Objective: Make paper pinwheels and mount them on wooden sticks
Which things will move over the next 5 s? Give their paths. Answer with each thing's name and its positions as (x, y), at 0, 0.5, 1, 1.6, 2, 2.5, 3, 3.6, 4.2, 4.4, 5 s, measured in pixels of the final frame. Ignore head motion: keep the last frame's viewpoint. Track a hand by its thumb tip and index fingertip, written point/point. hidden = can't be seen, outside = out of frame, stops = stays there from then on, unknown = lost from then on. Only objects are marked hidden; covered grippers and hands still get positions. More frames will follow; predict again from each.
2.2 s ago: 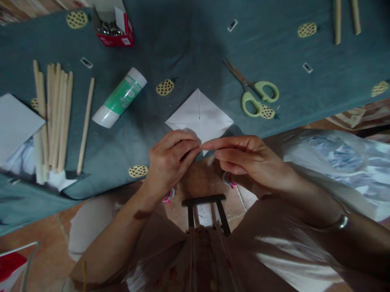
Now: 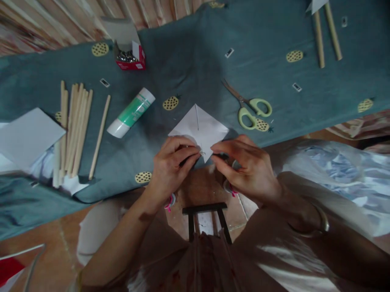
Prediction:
white paper pinwheel: (199, 134) (197, 133) (197, 132) (197, 131) (197, 131) (197, 131) (197, 131) (197, 131) (196, 131) (197, 132) (190, 136)
left hand: (199, 155)/(201, 152) (196, 149)/(197, 148) (196, 144)/(195, 144) (196, 143)/(195, 145) (197, 143)/(194, 145) (196, 143)/(195, 144) (196, 144)/(195, 142) (196, 144)/(197, 144) (197, 149)/(198, 145) (196, 148)/(198, 145) (186, 150)/(188, 145)
right hand: (216, 157)/(210, 154) (205, 149)/(201, 151) (202, 145)/(202, 150) (205, 145)/(199, 146) (205, 147)/(195, 143) (203, 148)/(196, 145) (203, 148)/(196, 145) (205, 146)/(192, 140) (204, 149)/(192, 140) (213, 144)/(197, 133) (219, 144)/(209, 131)

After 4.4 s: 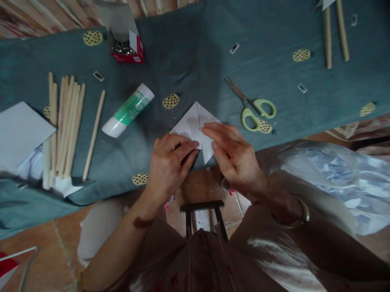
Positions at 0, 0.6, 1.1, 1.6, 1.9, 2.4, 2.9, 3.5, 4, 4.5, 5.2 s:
white paper pinwheel: (199, 133) (192, 138) (189, 137) (188, 136) (201, 141) stops
left hand: (197, 150)/(199, 146) (188, 152)/(190, 147) (196, 161)/(197, 156) (198, 159)/(198, 155) (196, 168)/(198, 163) (198, 171)/(204, 160) (202, 171)/(207, 165) (201, 168)/(207, 162) (202, 169)/(207, 162) (203, 168)/(208, 162) (203, 168)/(203, 164)
right hand: (215, 147)/(199, 134) (222, 147)/(212, 133) (214, 148)/(219, 150) (225, 142)/(216, 137) (216, 160)/(211, 157) (212, 155)/(210, 159) (209, 154)/(205, 157) (210, 154)/(208, 157) (209, 154)/(206, 156) (209, 156)/(202, 155) (204, 160)/(188, 153)

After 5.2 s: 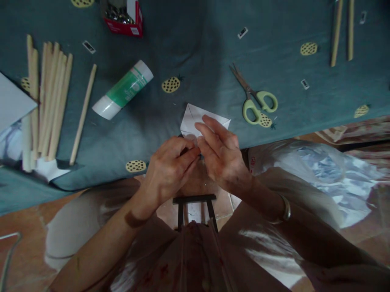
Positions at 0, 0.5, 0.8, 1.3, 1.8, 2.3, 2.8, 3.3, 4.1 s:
white paper pinwheel: (201, 129) (201, 130) (201, 129) (201, 132) (191, 127) (191, 126) (193, 132) stops
left hand: (200, 158)/(201, 154) (200, 157)/(201, 154) (201, 157)/(199, 155) (198, 156)/(201, 152) (185, 146)/(188, 139) (194, 150)/(194, 147) (189, 156)/(189, 154) (188, 158)/(189, 155) (197, 161)/(202, 158)
right hand: (201, 150)/(186, 142) (211, 149)/(197, 144) (201, 149)/(187, 142) (224, 135)/(209, 120) (222, 134)/(211, 118) (219, 132)/(220, 137) (226, 139)/(212, 138) (212, 150)/(205, 146) (202, 141)/(199, 133)

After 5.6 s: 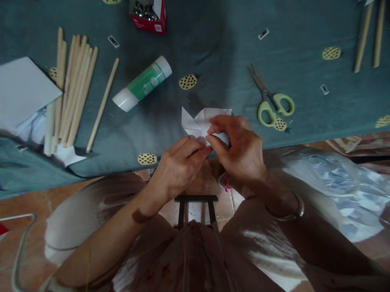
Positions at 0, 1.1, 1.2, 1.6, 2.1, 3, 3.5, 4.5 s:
left hand: (208, 156)/(213, 153) (207, 156)/(212, 154) (208, 156)/(212, 153) (208, 155)/(213, 152) (209, 157)/(210, 156) (196, 146)/(197, 140) (204, 151)/(205, 147) (206, 160)/(209, 156)
right hand: (212, 136)/(206, 128) (213, 149)/(200, 135) (216, 146)/(202, 133) (222, 141)/(208, 124) (210, 147)/(194, 135) (236, 129)/(227, 110) (240, 131)/(228, 116) (217, 139)/(214, 143)

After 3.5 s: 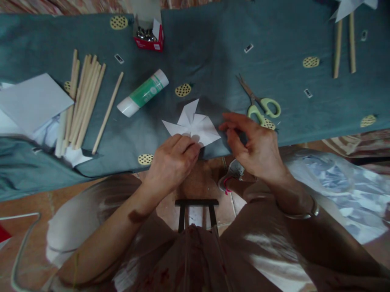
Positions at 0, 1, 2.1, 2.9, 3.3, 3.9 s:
white paper pinwheel: (192, 129) (201, 133) stops
left hand: (199, 151)/(199, 147) (200, 159)/(203, 156) stops
right hand: (230, 132)/(219, 119) (210, 140)/(208, 144) (209, 137)/(208, 142) (208, 139)/(208, 142) (209, 138)/(207, 142) (207, 144)/(201, 145)

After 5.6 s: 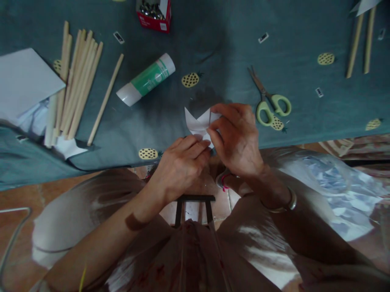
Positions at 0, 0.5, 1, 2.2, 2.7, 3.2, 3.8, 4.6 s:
white paper pinwheel: (204, 127) (205, 127) (205, 127) (206, 129) (208, 130) (204, 133) (208, 108) (138, 86)
left hand: (208, 157)/(209, 152) (208, 157)/(209, 154) (207, 157)/(207, 154) (208, 157)/(209, 155) (180, 135)/(183, 131) (182, 128)/(182, 113) (190, 107)/(196, 108) (151, 90)/(145, 89)
right hand: (212, 127)/(210, 132) (214, 140)/(206, 138) (215, 139)/(203, 138) (214, 133)/(210, 137) (231, 115)/(228, 116) (215, 127)/(220, 129) (231, 107)/(234, 109) (228, 67)/(220, 81)

